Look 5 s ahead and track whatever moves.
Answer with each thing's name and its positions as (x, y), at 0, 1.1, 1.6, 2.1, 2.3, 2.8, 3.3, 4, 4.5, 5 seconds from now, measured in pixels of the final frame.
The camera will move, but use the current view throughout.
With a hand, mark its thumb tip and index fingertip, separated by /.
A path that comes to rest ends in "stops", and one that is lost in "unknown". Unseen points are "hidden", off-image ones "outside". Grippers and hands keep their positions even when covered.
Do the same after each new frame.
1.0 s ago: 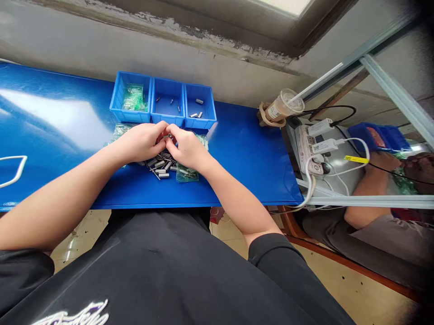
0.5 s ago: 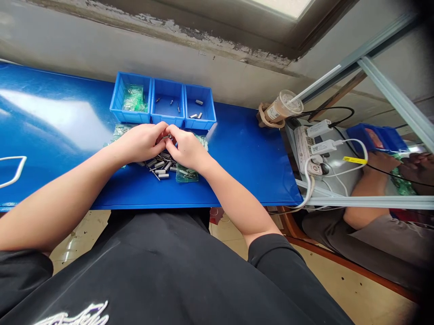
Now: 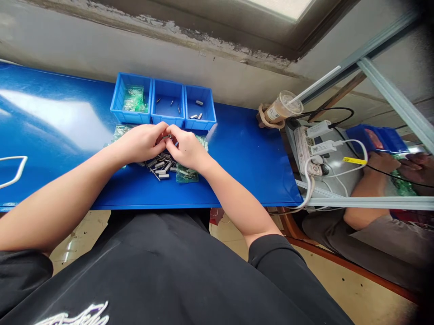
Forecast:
left hand: (164, 141)/(164, 139) (166, 126)/(158, 137) (166, 136)/(168, 126) (166, 126)/(163, 135) (166, 129)/(166, 129) (166, 127)/(164, 127) (166, 128)/(165, 130) stops
right hand: (166, 140)/(163, 139) (161, 127)/(162, 129) (164, 121)/(168, 120) (164, 120)/(167, 126) (169, 117)/(168, 124) (168, 116)/(169, 124) (166, 116)/(172, 125) (183, 116)/(183, 116) (165, 142)/(160, 142) (168, 144)/(163, 140)

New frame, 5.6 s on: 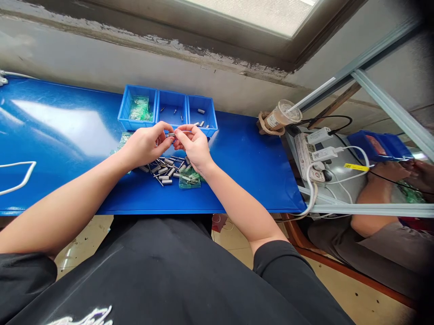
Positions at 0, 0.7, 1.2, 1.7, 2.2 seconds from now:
left hand: (170, 141)/(172, 133) (172, 136)/(171, 137) (171, 135)/(167, 141) stops

